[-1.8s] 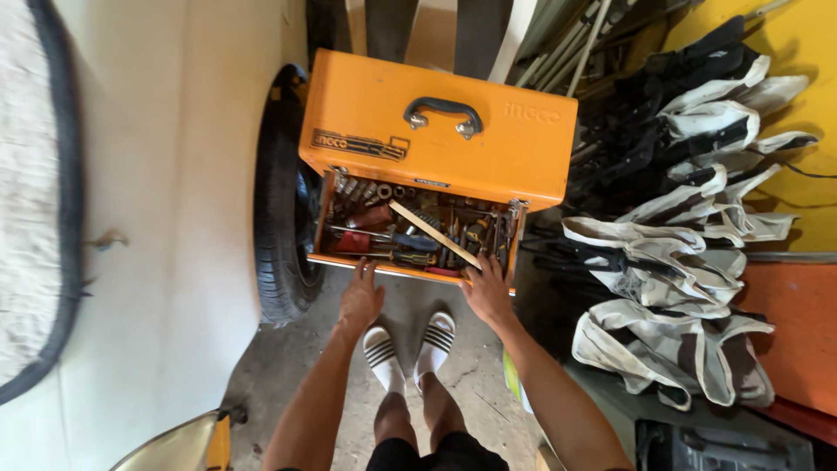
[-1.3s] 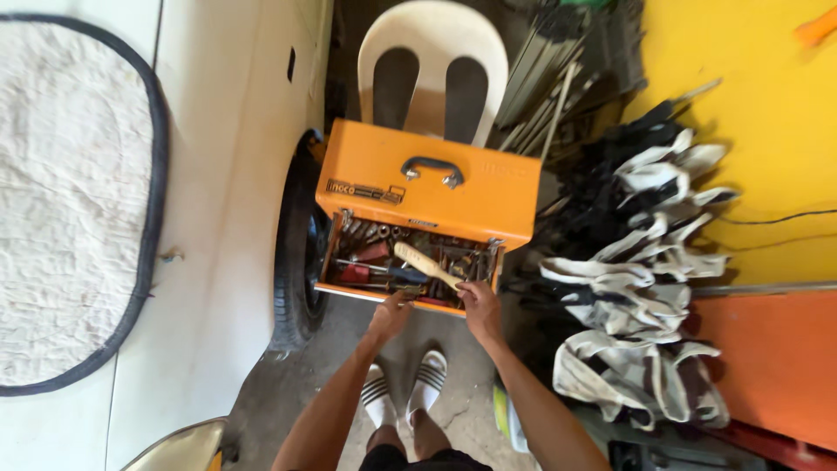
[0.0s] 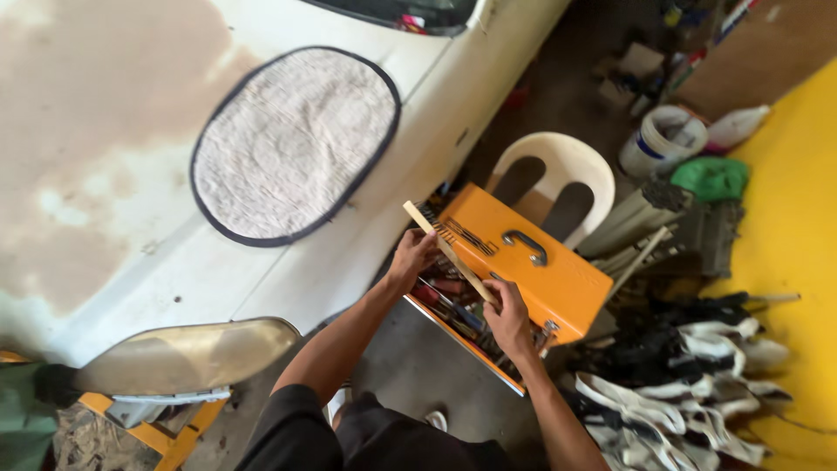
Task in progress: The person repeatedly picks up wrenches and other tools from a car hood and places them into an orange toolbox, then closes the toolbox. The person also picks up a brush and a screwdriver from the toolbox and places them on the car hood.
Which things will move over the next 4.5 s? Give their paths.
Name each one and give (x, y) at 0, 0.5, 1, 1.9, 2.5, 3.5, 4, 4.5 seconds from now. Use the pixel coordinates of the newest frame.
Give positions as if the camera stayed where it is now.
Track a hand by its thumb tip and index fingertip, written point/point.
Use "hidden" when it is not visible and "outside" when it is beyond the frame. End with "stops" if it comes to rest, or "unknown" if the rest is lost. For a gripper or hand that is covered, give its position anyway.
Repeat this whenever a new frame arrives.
wooden wire brush: (451, 255) (332, 193) (290, 198) (269, 209) stops
blue-handled screwdriver: (454, 307) (454, 307) (454, 307) (454, 307) (454, 307) (485, 308) (485, 266) (405, 198)
left hand: (431, 230)/(432, 229) (300, 175)/(303, 178) (258, 179)/(262, 182) (423, 231)/(421, 231) (492, 284)/(493, 281) (481, 304)/(479, 304) (498, 272)/(493, 267) (413, 212)/(412, 203)
right hand: (485, 301)/(488, 282) (356, 217)/(356, 203) (308, 201)/(302, 186) (450, 251)/(456, 241) (522, 331)/(527, 322) (507, 321)/(508, 321) (511, 299)/(515, 287) (433, 237)/(436, 227)

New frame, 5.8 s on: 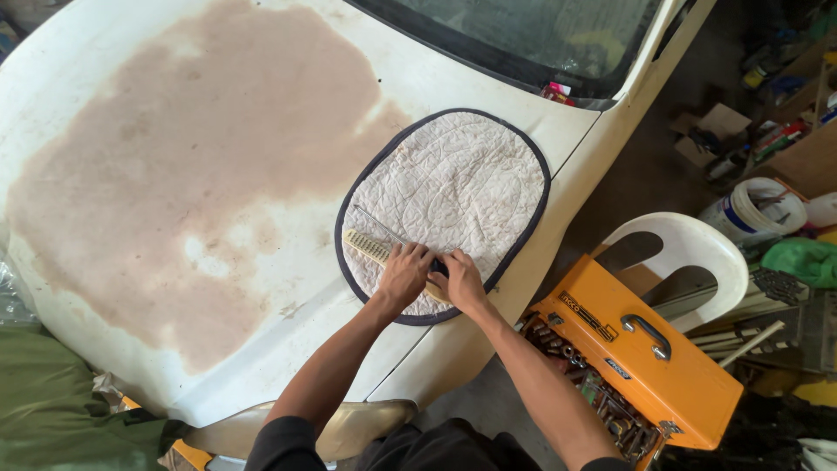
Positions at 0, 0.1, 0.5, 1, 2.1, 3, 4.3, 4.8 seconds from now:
blue-handled screwdriver: (405, 243) (406, 243) (405, 246) (413, 249) (430, 258) stops
black and yellow screwdriver: (529, 394) (529, 394) (529, 394) (529, 394) (529, 394) (538, 409) (623, 439) (646, 426)
left hand: (426, 269)/(431, 259) (424, 269)/(430, 261) (426, 273)/(433, 261) (441, 287)/(452, 266) (597, 398)/(606, 395) (572, 396)/(567, 393) (615, 395)/(616, 395) (671, 406)/(666, 407)
right hand: (431, 275)/(438, 258) (433, 276)/(438, 256) (438, 276)/(441, 256) (459, 281)/(462, 262) outside/(674, 468) (601, 441)/(606, 430) outside outside

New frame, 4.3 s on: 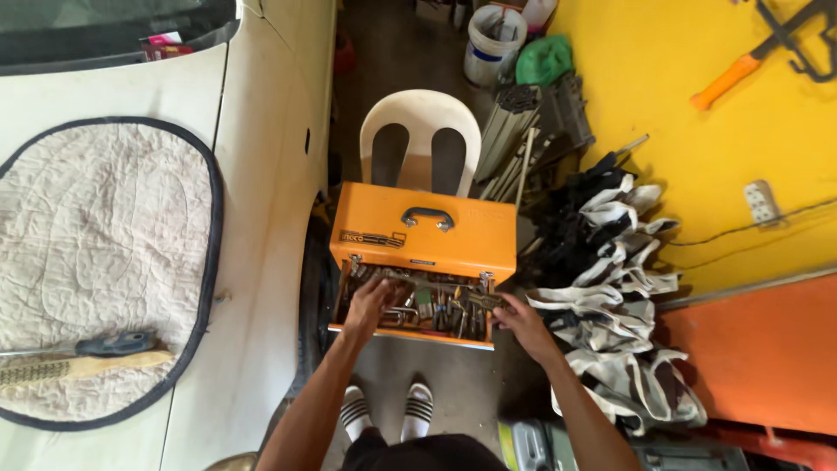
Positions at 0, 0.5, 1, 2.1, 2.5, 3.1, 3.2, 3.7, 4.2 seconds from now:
black and yellow screwdriver: (447, 290) (438, 279) (362, 262) (92, 314) (108, 316) (81, 311) stops
left hand: (385, 279)/(394, 276) (394, 261)/(401, 262) (349, 267)/(355, 266) (59, 337)/(72, 320) (106, 338)/(109, 317) (188, 274)/(194, 259) (216, 270)/(222, 254) (346, 277)/(352, 265) (423, 279)/(427, 272)
right hand: (496, 309)/(492, 297) (485, 305)/(485, 284) (427, 263)/(422, 258) (129, 325)/(121, 307) (141, 324)/(132, 302) (250, 291)/(251, 270) (279, 287)/(284, 264) (430, 301)/(437, 280) (502, 304)/(505, 289)

